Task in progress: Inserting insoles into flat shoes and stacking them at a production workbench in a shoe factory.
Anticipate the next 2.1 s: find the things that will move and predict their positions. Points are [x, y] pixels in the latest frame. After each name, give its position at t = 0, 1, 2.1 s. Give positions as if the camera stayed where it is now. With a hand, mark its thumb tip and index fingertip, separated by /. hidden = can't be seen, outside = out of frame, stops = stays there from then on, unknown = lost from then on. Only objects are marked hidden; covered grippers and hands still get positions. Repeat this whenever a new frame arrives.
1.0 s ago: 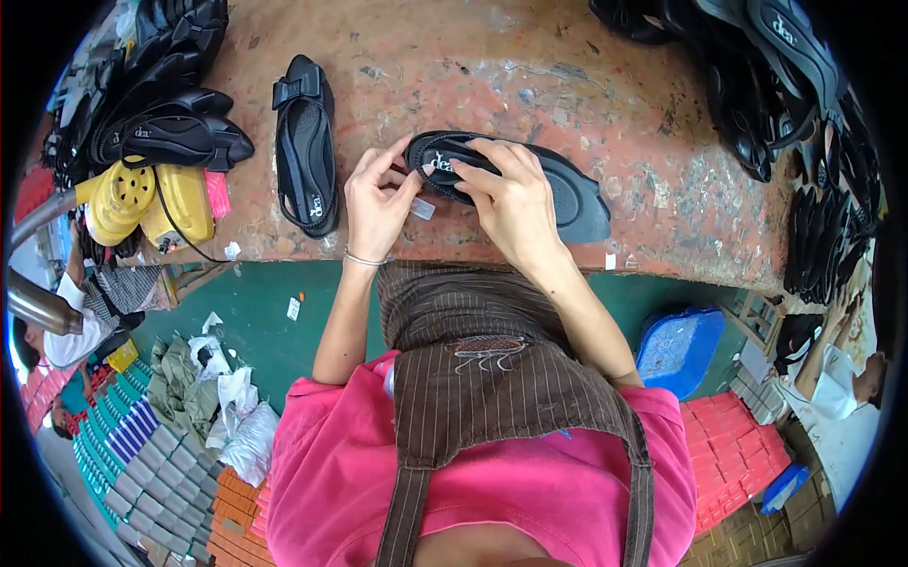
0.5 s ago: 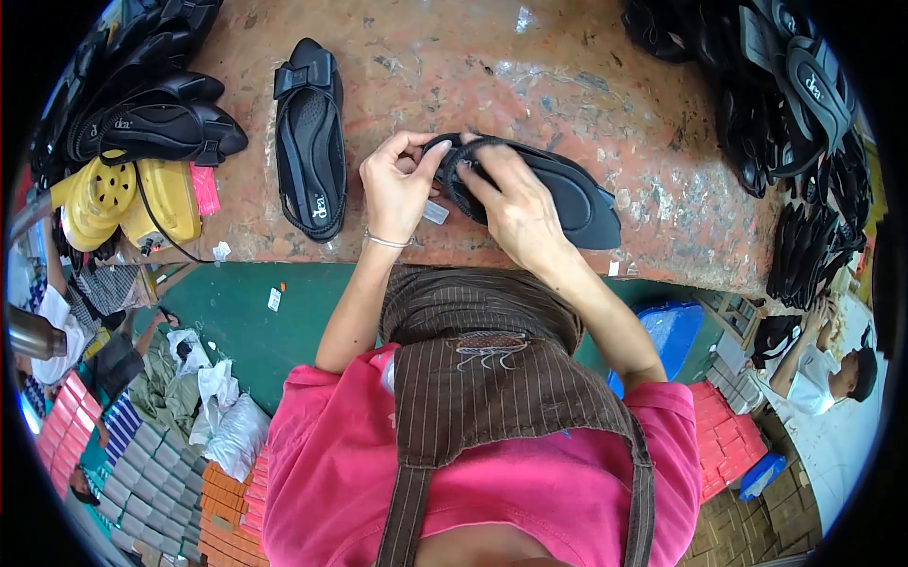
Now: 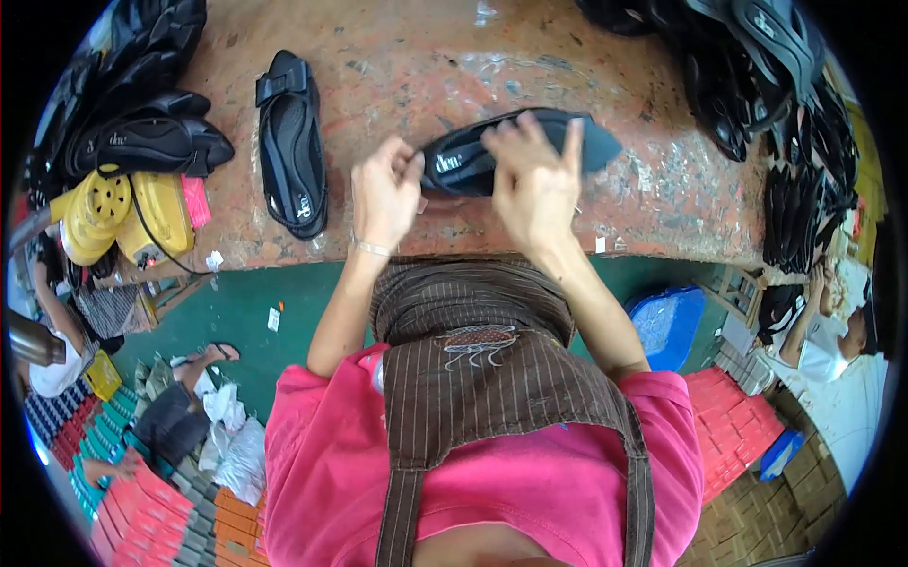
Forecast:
black flat shoe with bow: [499, 153] [541, 147] [547, 148]
left hand: [422, 160]/[418, 163] [518, 266]/[526, 234] [514, 269]/[528, 231]
right hand: [505, 167]/[495, 137] [544, 153]/[547, 116] [529, 145]/[543, 118]

